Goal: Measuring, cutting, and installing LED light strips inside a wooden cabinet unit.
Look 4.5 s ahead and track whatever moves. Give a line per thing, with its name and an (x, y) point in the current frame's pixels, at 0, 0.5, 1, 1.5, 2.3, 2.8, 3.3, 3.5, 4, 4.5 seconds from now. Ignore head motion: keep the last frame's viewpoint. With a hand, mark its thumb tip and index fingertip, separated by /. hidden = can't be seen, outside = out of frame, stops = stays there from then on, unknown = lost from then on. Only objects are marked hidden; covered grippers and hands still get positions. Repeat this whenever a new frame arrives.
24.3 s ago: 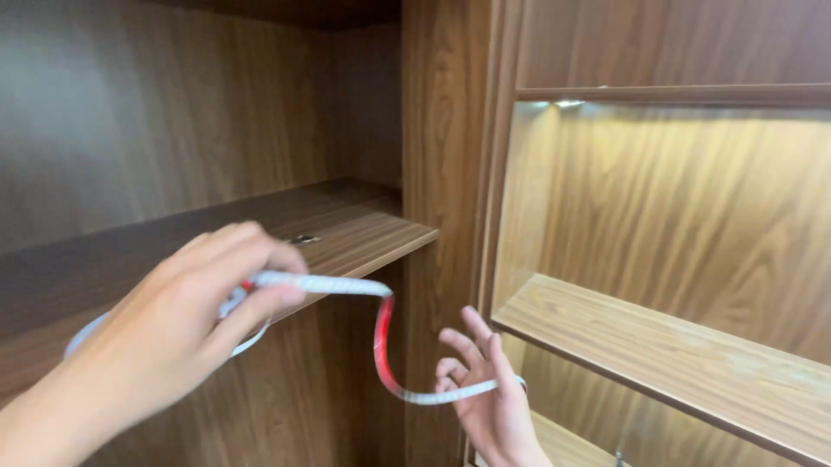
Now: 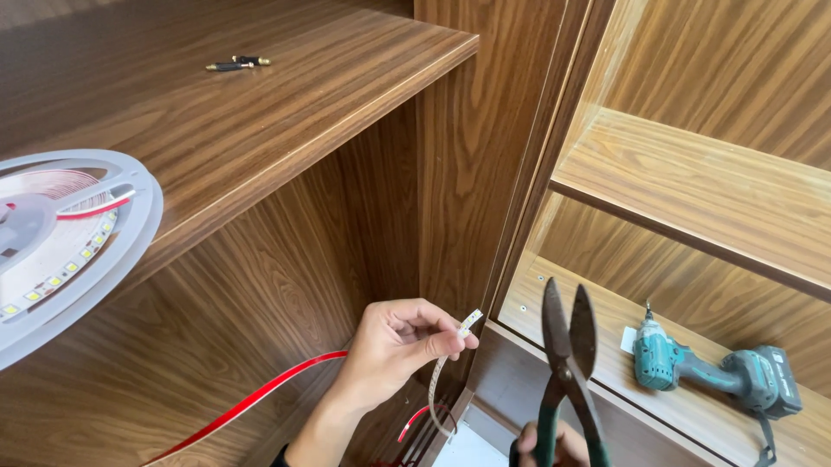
white LED strip with red backing: (438, 370) (458, 386) (490, 384) (609, 397) hidden hidden outside outside outside (774, 69)
green-handled metal shears: hidden (535, 346) (578, 359) (730, 395) outside stops
small LED strip connector piece: hidden (490, 346) (467, 351) hidden hidden hidden hidden hidden hidden outside
left hand: (465, 340)/(461, 341) (490, 354)/(483, 355) (464, 360)/(456, 358) outside/(604, 452) unknown

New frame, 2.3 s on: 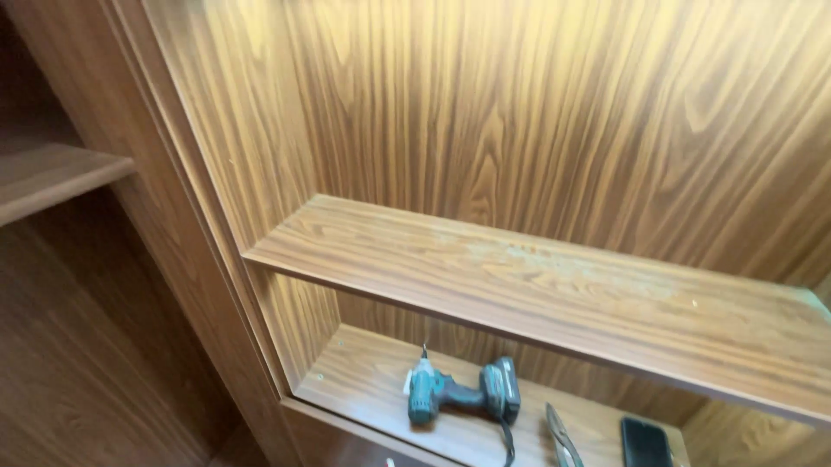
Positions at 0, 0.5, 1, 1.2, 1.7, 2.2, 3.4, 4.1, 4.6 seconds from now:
white LED strip with red backing: hidden hidden (412, 348) (442, 300) (336, 255) (282, 158) (309, 127) (271, 216) (312, 256)
small LED strip connector piece: hidden hidden hidden hidden hidden (360, 67) outside hidden hidden

